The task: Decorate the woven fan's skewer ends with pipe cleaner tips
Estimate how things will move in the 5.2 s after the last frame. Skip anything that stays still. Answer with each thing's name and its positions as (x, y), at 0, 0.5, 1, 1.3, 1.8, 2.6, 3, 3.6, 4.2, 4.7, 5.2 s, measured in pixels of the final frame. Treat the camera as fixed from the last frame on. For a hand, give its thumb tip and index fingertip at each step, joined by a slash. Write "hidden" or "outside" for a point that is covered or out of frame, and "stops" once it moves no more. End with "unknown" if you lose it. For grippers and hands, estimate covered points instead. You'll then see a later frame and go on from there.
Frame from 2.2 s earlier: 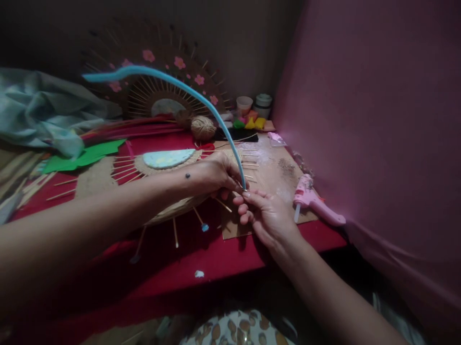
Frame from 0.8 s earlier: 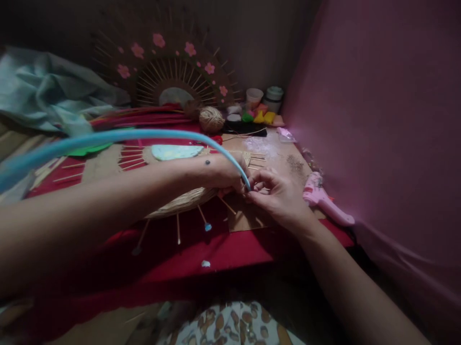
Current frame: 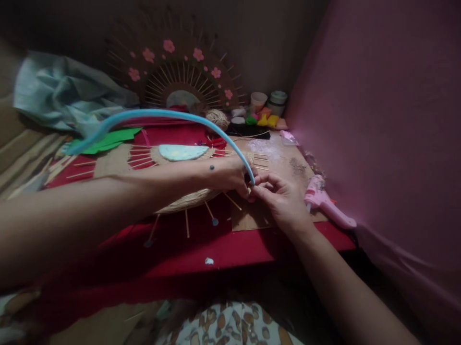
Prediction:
light blue pipe cleaner: (176, 114) (168, 93) (226, 242) (350, 104) (336, 110) (327, 134) (358, 121) (353, 134) (219, 267) (253, 247) (283, 234)
right hand: (251, 186)/(252, 185) (252, 186)/(257, 182) (254, 186)/(251, 184) (255, 182)/(254, 187) (251, 178)/(258, 188) (253, 182)/(260, 188) (253, 182)/(256, 191) (252, 187)/(256, 190) (254, 196)/(251, 194) (247, 190)/(253, 196) (253, 192)/(262, 201)

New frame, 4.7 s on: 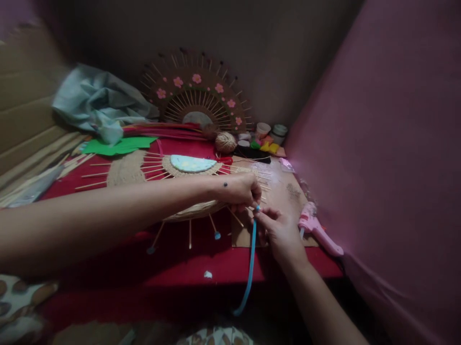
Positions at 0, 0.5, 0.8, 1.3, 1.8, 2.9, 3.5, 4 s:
light blue pipe cleaner: (252, 264) (281, 253) (259, 215) (260, 215) (254, 219) stops
woven twine fan with skewers and pale blue center: (192, 174) (190, 175) (189, 179) (189, 179) (187, 181) (189, 191) stops
left hand: (256, 208)/(255, 209) (251, 214)/(252, 217) (253, 213)/(255, 219) (257, 214)/(256, 217) (249, 219)/(250, 223) (136, 189)/(145, 185) unknown
right hand: (252, 208)/(255, 214) (256, 211)/(263, 220) (260, 216)/(257, 221) (259, 219)/(255, 226) (255, 217)/(256, 226) (254, 223)/(256, 233) (253, 225)/(255, 234) (257, 225)/(252, 226)

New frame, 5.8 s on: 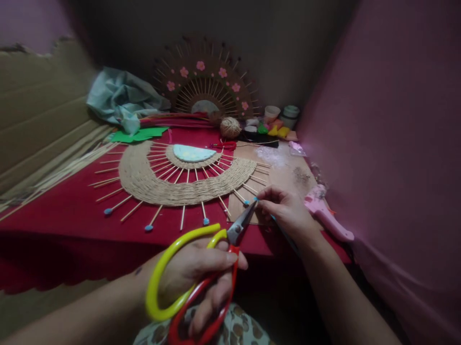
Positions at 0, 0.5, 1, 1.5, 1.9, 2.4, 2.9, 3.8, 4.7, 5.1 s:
light blue pipe cleaner: (287, 237) (276, 226) (286, 232) (306, 238) (312, 229) (313, 223) (312, 226) (313, 227) (291, 216) (296, 221)
scissors with yellow and red handles: (220, 249) (37, 168) (96, 161) stops
woven twine fan with skewers and pale blue center: (191, 172) (191, 172) (191, 172) (191, 172) (189, 165) stops
left hand: (235, 253)/(242, 273) (86, 168)/(59, 168) unknown
right hand: (255, 202)/(257, 200) (253, 199)/(255, 194) (259, 188)/(263, 185) (269, 191)/(265, 188) (274, 181)/(270, 182) (274, 181)/(266, 184) (270, 177)/(264, 180) (268, 175)/(266, 173) (263, 180)/(267, 182) (264, 178)/(268, 185)

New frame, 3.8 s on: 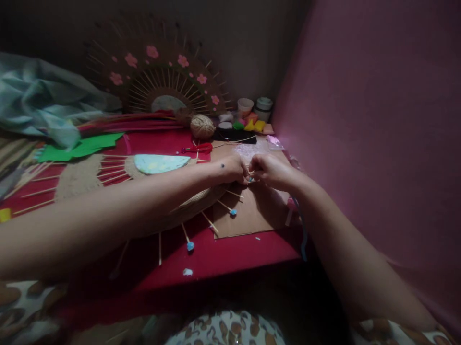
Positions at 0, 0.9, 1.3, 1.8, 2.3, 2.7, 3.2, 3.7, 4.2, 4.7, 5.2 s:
light blue pipe cleaner: (303, 225) (281, 219) (286, 221) (292, 215) (252, 179) (280, 232) (297, 248) (249, 192) (251, 192) (254, 193) (256, 192)
scissors with yellow and red handles: (4, 201) (4, 201) (4, 201) (4, 201) (4, 201) (4, 201) (4, 201) (4, 201) (4, 201) outside (69, 237)
woven twine fan with skewers and pale blue center: (160, 176) (160, 177) (159, 176) (160, 177) (158, 173) (156, 171) (157, 177) (160, 184) (157, 189) stops
left hand: (249, 184)/(249, 184) (249, 181)/(250, 181) (250, 182)/(248, 183) (248, 186)/(244, 187) (249, 178)/(245, 179) (248, 180)/(245, 181) (246, 188)/(245, 190) (245, 190)/(244, 190) (112, 171)/(122, 169) outside unknown
right hand: (253, 177)/(250, 175) (249, 185)/(253, 187) (249, 181)/(254, 188) (249, 183)/(254, 188) (250, 181)/(251, 182) (250, 182)/(253, 186) (252, 182)/(253, 187) (250, 192)/(248, 195) (252, 193)/(250, 194) (252, 195)/(254, 196) (255, 195)/(257, 196)

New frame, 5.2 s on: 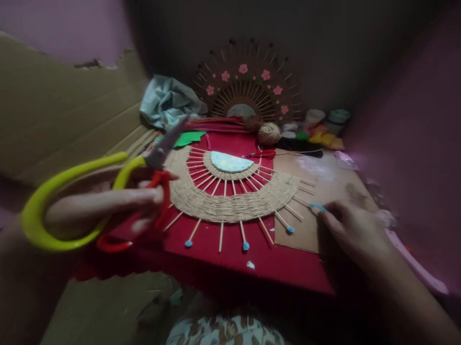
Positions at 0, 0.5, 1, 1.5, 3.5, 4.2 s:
light blue pipe cleaner: (319, 207) (316, 204) (315, 204) (316, 205) (346, 248) (378, 240)
scissors with yellow and red handles: (182, 201) (282, 235) (298, 220) (297, 221) (145, 163) (145, 163)
woven twine fan with skewers and pale blue center: (228, 181) (228, 181) (228, 181) (228, 181) (228, 181) (227, 168)
right hand: (320, 210)/(318, 211) (324, 206)/(317, 211) (324, 207)/(317, 211) (324, 207)/(317, 212) (320, 194)/(320, 199) (326, 176)/(335, 189)

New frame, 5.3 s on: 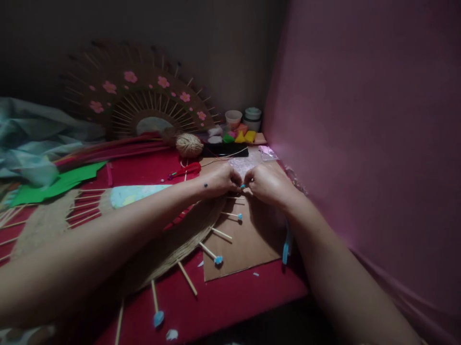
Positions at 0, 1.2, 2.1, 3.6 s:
light blue pipe cleaner: (290, 230) (285, 228) (320, 218) (247, 198)
left hand: (242, 191)/(240, 194) (239, 183)/(241, 186) (240, 193)/(240, 196) (241, 201)/(240, 204)
right hand: (246, 188)/(245, 187) (249, 191)/(246, 196) (249, 186)/(246, 189) (250, 195)/(254, 200)

